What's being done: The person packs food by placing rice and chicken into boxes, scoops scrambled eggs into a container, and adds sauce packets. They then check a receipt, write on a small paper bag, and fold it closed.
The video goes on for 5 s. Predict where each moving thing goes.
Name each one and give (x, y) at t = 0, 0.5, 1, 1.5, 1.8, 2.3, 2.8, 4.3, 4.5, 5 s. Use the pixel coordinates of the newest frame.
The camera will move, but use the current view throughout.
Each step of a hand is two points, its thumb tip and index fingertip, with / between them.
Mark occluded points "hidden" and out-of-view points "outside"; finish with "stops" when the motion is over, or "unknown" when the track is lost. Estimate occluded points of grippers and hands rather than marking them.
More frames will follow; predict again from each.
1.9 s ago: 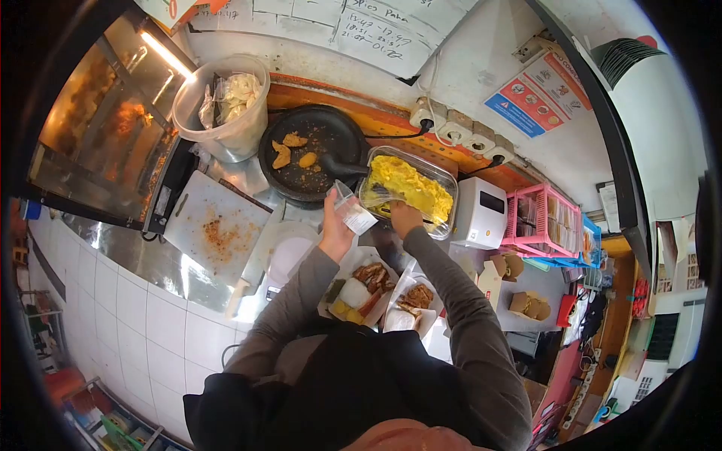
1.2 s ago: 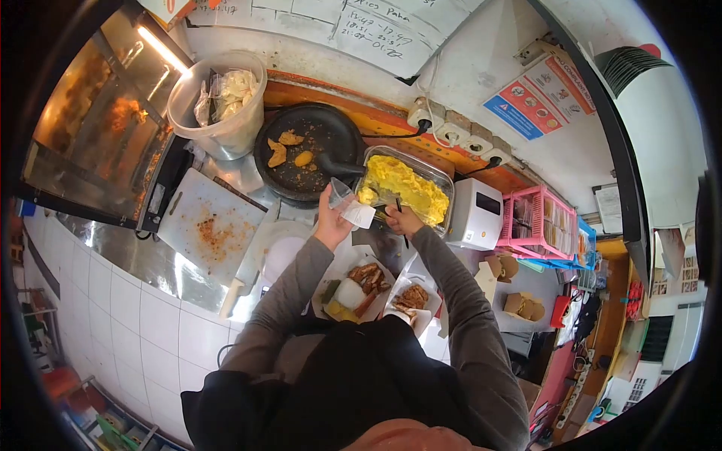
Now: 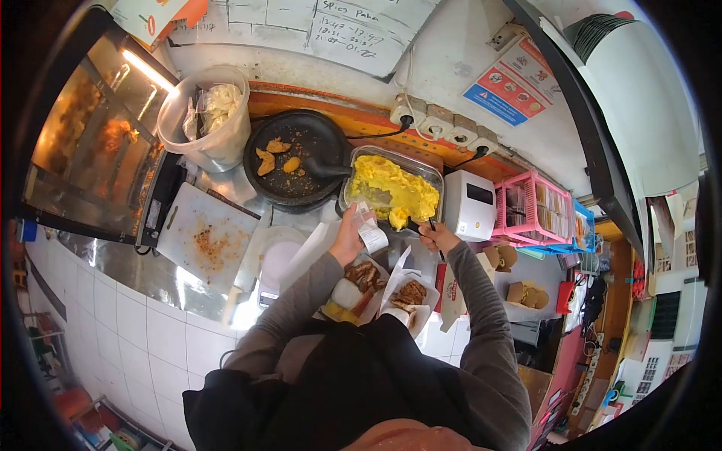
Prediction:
small clear plastic cup: (362, 215) (366, 200) (361, 195) (342, 201) (326, 216) (418, 285) (515, 368) (554, 293) stops
white printed receipt: (373, 237) (381, 224) (388, 220) (371, 229) (354, 242) (444, 325) (523, 410) (605, 295) (605, 282) (594, 275)
black serving scoop: (406, 223) (399, 200) (383, 188) (396, 168) (378, 185) (383, 189) (383, 189) hidden hidden hidden
black pen: (437, 239) hidden hidden hidden hidden (462, 327) hidden hidden hidden (593, 247)
left hand: (352, 205)/(373, 211) (354, 190)/(385, 198) (348, 184)/(381, 177) (319, 195)/(360, 186) (300, 210)/(345, 202) (403, 280)/(441, 279) (522, 364)/(528, 377) (564, 311)/(563, 302) (580, 300)/(573, 304) (598, 272)/(592, 266)
right hand: (421, 226)/(423, 231) (407, 206)/(403, 189) (407, 228)/(400, 194) (411, 195)/(409, 168) (397, 210)/(388, 191) (445, 326)/(461, 316) (521, 412)/(531, 405) (604, 296)/(608, 288) (605, 284)/(607, 274) (592, 249)/(592, 246)

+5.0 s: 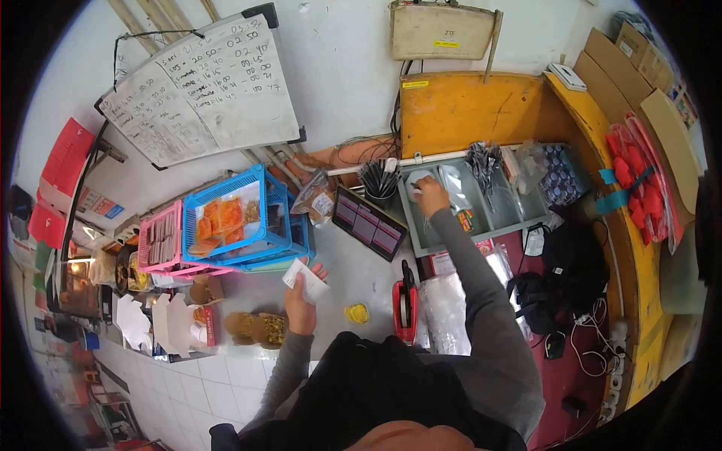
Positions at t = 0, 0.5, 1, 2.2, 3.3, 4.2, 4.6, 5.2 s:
white printed receipt: (305, 281) (292, 297) (288, 302) (246, 333) (237, 341) (234, 342) (233, 332) (217, 334)
black pen: (419, 189) (439, 186) (439, 182) (366, 309) hidden (366, 300) (367, 298) (249, 355)
small clear plastic lid: hidden hidden (419, 186) (368, 300) (360, 308) hidden hidden (362, 300)
left hand: (298, 274)/(304, 260) (285, 291)/(289, 278) (282, 296)/(286, 283) (235, 327)/(244, 314) (228, 337)/(237, 324) (225, 337)/(233, 325) (221, 326)/(231, 314) (200, 334)/(212, 310)
right hand: (415, 196)/(416, 189) (429, 190)/(429, 187) (427, 182)/(425, 177) (364, 313)/(363, 302) (347, 321)/(361, 298) (347, 297)/(356, 292) (348, 295)/(355, 286) (233, 356)/(237, 354)

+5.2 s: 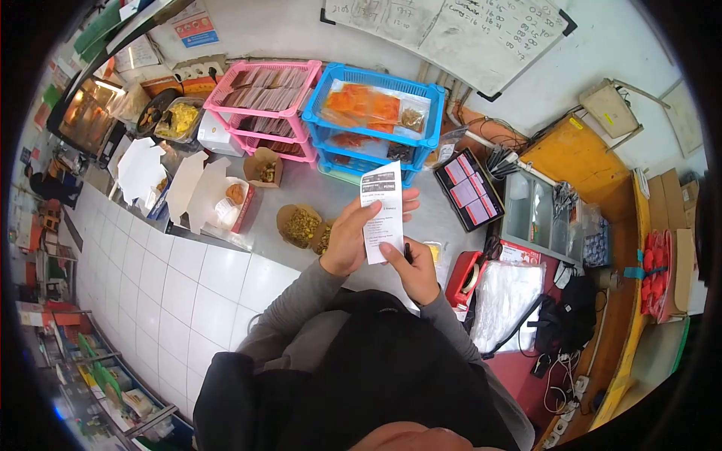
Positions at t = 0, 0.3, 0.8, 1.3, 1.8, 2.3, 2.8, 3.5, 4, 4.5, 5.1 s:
white printed receipt: (382, 212) (352, 215) (290, 217) (225, 210) (262, 226) (296, 237) (300, 238) (312, 236) (315, 235) (315, 233) (313, 228)
black pen: (407, 253) (395, 252) (380, 251) (406, 228) (379, 237) (348, 273) (360, 265) (367, 270) (373, 265) (374, 270) (377, 271)
left hand: (377, 201)/(397, 182) (338, 193)/(360, 167) (249, 196)/(288, 171) (191, 203)/(213, 176) (223, 208)/(255, 188) (255, 213)/(301, 195) (258, 212)/(306, 193) (269, 207)/(322, 187) (274, 207)/(325, 186) stops
right hand: (384, 247)/(377, 247) (360, 254)/(355, 258) (367, 230)/(360, 232) (406, 215)/(394, 219) (360, 232)/(358, 221) (313, 259)/(318, 250) (326, 255)/(326, 240) (326, 259)/(331, 249) (331, 256)/(337, 249) (335, 258)/(340, 252) (357, 254)/(367, 243)

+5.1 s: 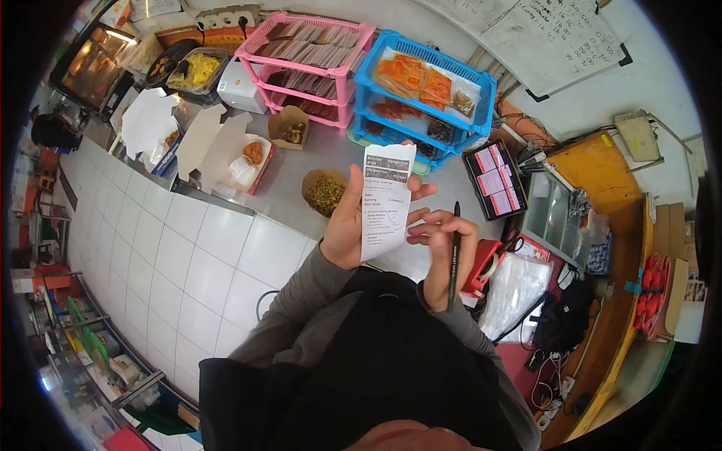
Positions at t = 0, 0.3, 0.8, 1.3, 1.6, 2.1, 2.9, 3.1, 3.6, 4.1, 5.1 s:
white printed receipt: (386, 201) (389, 204) (396, 197) (397, 198) (397, 199) (391, 197) (422, 205) (421, 210) (384, 174) stops
black pen: (455, 255) (442, 262) (466, 260) (466, 267) (452, 259) (440, 264) (437, 217) (429, 218) (397, 212) (426, 240) (417, 237)
brown paper food box: (353, 205) (353, 205) (353, 205) (353, 205) (353, 205) (353, 205) (353, 205) (353, 205) (375, 205) (414, 223) (411, 219)
left hand: (348, 164)/(407, 153) (349, 170)/(416, 165) (357, 178)/(420, 176) (360, 179)/(422, 175) (358, 179)/(419, 174) (353, 177)/(413, 174) (356, 205)/(361, 189) (344, 227)/(328, 217) (371, 237)/(356, 207) (399, 247)/(408, 225) (399, 235)/(396, 207)
right hand: (436, 234)/(446, 224) (401, 248)/(440, 239) (461, 245)/(456, 219) (423, 254)/(425, 239) (412, 246)/(411, 234) (395, 255)/(396, 241) (418, 209)/(434, 203) (421, 210)/(431, 207) (386, 202)/(395, 201) (421, 231)/(423, 230) (405, 228)/(418, 227)

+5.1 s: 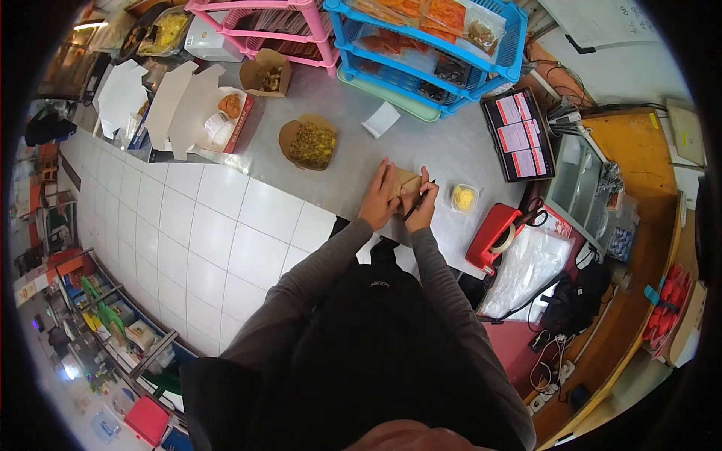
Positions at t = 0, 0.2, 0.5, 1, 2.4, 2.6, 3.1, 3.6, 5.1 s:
black pen: (419, 201) (419, 201) (420, 202) (420, 198) (412, 185) stops
left hand: (396, 197)/(393, 163) (395, 196)/(392, 162) (396, 195)/(393, 163) (393, 196)/(394, 165) (393, 180)/(392, 172) stops
right hand: (405, 189)/(421, 188) (406, 189)/(422, 188) (406, 189)/(424, 189) (400, 188)/(422, 187) (403, 176)/(416, 174) stops

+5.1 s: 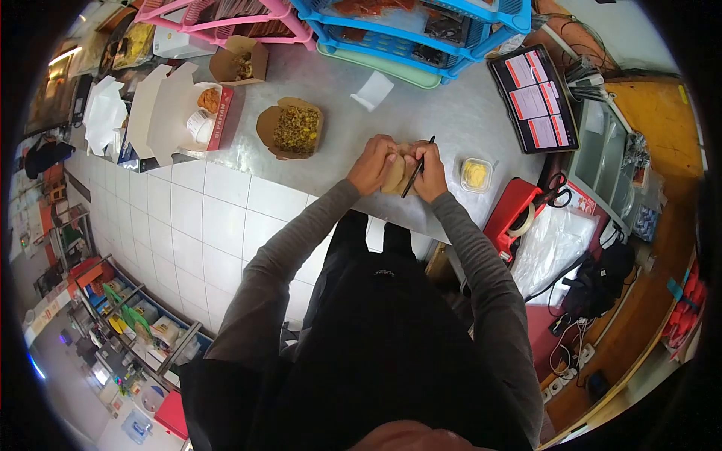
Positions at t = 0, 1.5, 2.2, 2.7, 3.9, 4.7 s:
black pen: (419, 167) (436, 146) (426, 145) (429, 148) (433, 147) (436, 148)
brown paper food box: (399, 169) (402, 148) (396, 145) hidden hidden (398, 143)
left hand: (392, 156)/(394, 148) (401, 154)/(391, 127) (401, 153)/(388, 127) unknown
right hand: (408, 156)/(419, 156) (420, 128)/(419, 130) (399, 128)/(409, 136) (403, 130)/(410, 138) (406, 128)/(414, 137) (410, 127)/(416, 136)

